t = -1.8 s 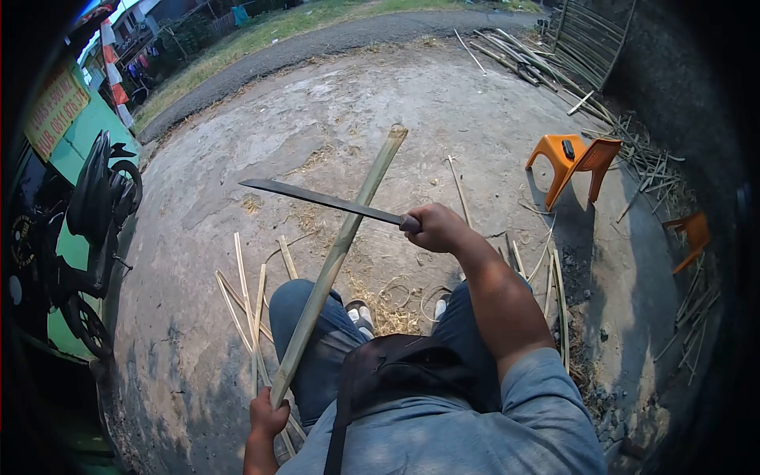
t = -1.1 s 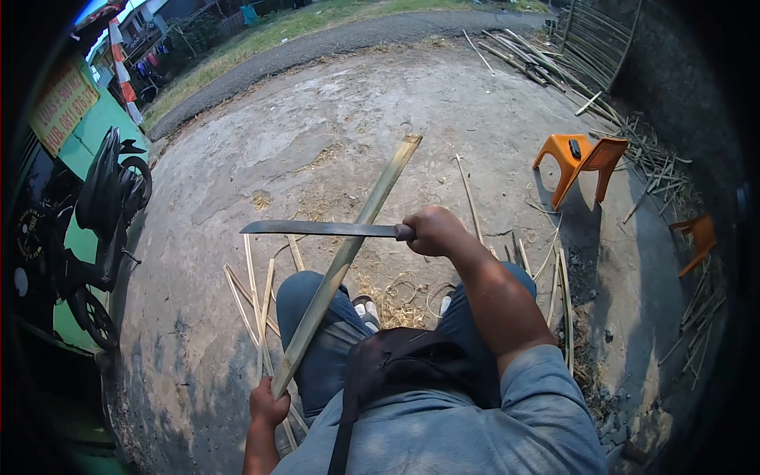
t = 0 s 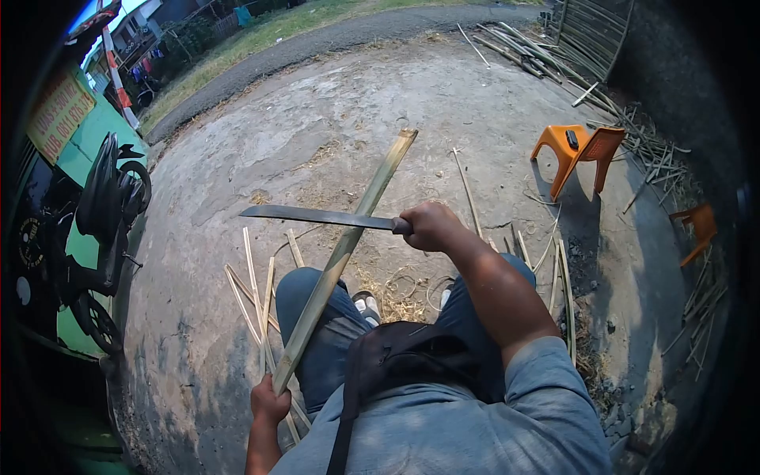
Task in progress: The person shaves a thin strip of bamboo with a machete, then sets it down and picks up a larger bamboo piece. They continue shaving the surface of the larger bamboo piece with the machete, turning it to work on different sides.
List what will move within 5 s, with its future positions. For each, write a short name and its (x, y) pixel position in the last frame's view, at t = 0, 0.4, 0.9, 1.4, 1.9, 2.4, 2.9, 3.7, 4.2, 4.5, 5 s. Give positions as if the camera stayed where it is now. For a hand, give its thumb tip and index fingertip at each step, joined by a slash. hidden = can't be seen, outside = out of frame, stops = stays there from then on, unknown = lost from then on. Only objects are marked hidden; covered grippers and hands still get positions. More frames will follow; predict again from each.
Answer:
machete: (327, 217) (326, 209) (325, 200) (330, 191) (336, 184) (330, 208) (324, 219) (335, 180) (336, 175) (316, 207) (330, 173)
right hand: (411, 234)/(405, 231) (408, 224)/(404, 222) (405, 220)/(404, 218) (407, 214)/(403, 212) (411, 215)/(408, 214) (413, 223)/(411, 220) (410, 226)/(408, 223) (411, 205)/(413, 207) (409, 207)/(411, 206) (403, 225)/(401, 222) (408, 210)/(406, 209)

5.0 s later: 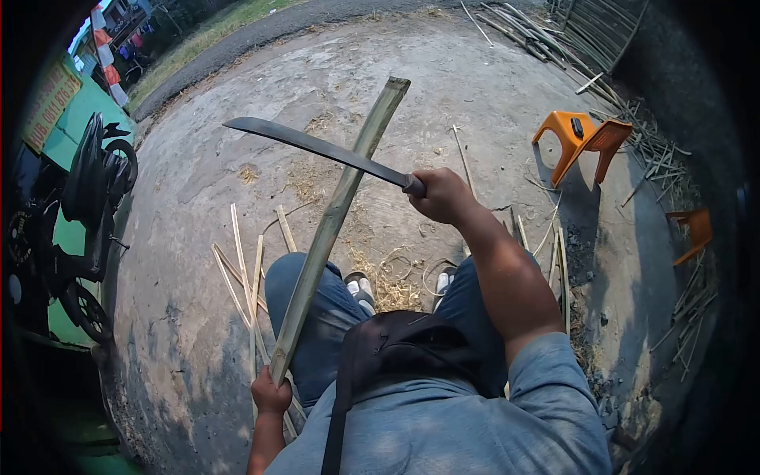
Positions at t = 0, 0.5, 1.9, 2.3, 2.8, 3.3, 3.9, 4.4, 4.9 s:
machete: (327, 150) (334, 144) (328, 175) (340, 162) (317, 232) (315, 259) (323, 210) (361, 125) (390, 103)
wide bamboo slat: (329, 226) (325, 228) (330, 249) (332, 247) (330, 242) stops
left hand: (280, 378)/(275, 369) (278, 377)/(273, 367) (273, 395)/(269, 388) (272, 393)/(266, 388) (275, 391)/(270, 385) (273, 386)/(268, 382) stops
right hand: (414, 193)/(411, 192) (414, 183)/(413, 184) (415, 201)/(413, 197) (421, 193)/(418, 191) (411, 219)/(408, 215) (403, 233)/(401, 229) (415, 208)/(416, 205) (430, 181)/(430, 180) (441, 168)/(442, 166)

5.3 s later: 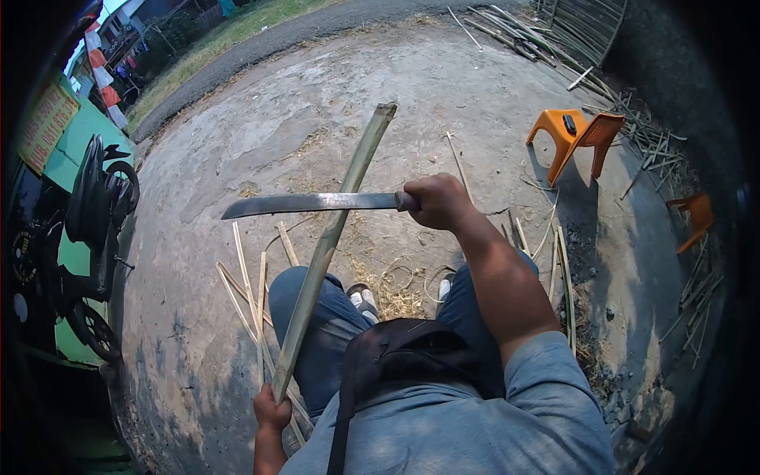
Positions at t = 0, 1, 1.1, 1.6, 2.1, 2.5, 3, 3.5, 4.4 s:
machete: (321, 202) (362, 121) (353, 126) (408, 106) (398, 100) (406, 96) (395, 100) (388, 105) (319, 200)
wide bamboo slat: (324, 247) (344, 246) (343, 245) (340, 254) (339, 252) (317, 255) (324, 269) (320, 257) (332, 246)
left hand: (282, 395)/(278, 392) (288, 396)/(281, 394) (289, 397)/(281, 395) (288, 398)/(281, 395) (289, 395)/(284, 398) (297, 401)/(303, 407) (292, 407)/(299, 408) (286, 398)/(284, 406) (284, 387)/(281, 393)
right hand: (412, 201)/(414, 198) (421, 181)/(427, 178) (422, 183)/(426, 180) (453, 171)/(457, 166) (445, 170)/(449, 163) (448, 167)/(452, 163) (443, 171)/(446, 165) (440, 173)/(444, 168) (404, 224)/(398, 221)

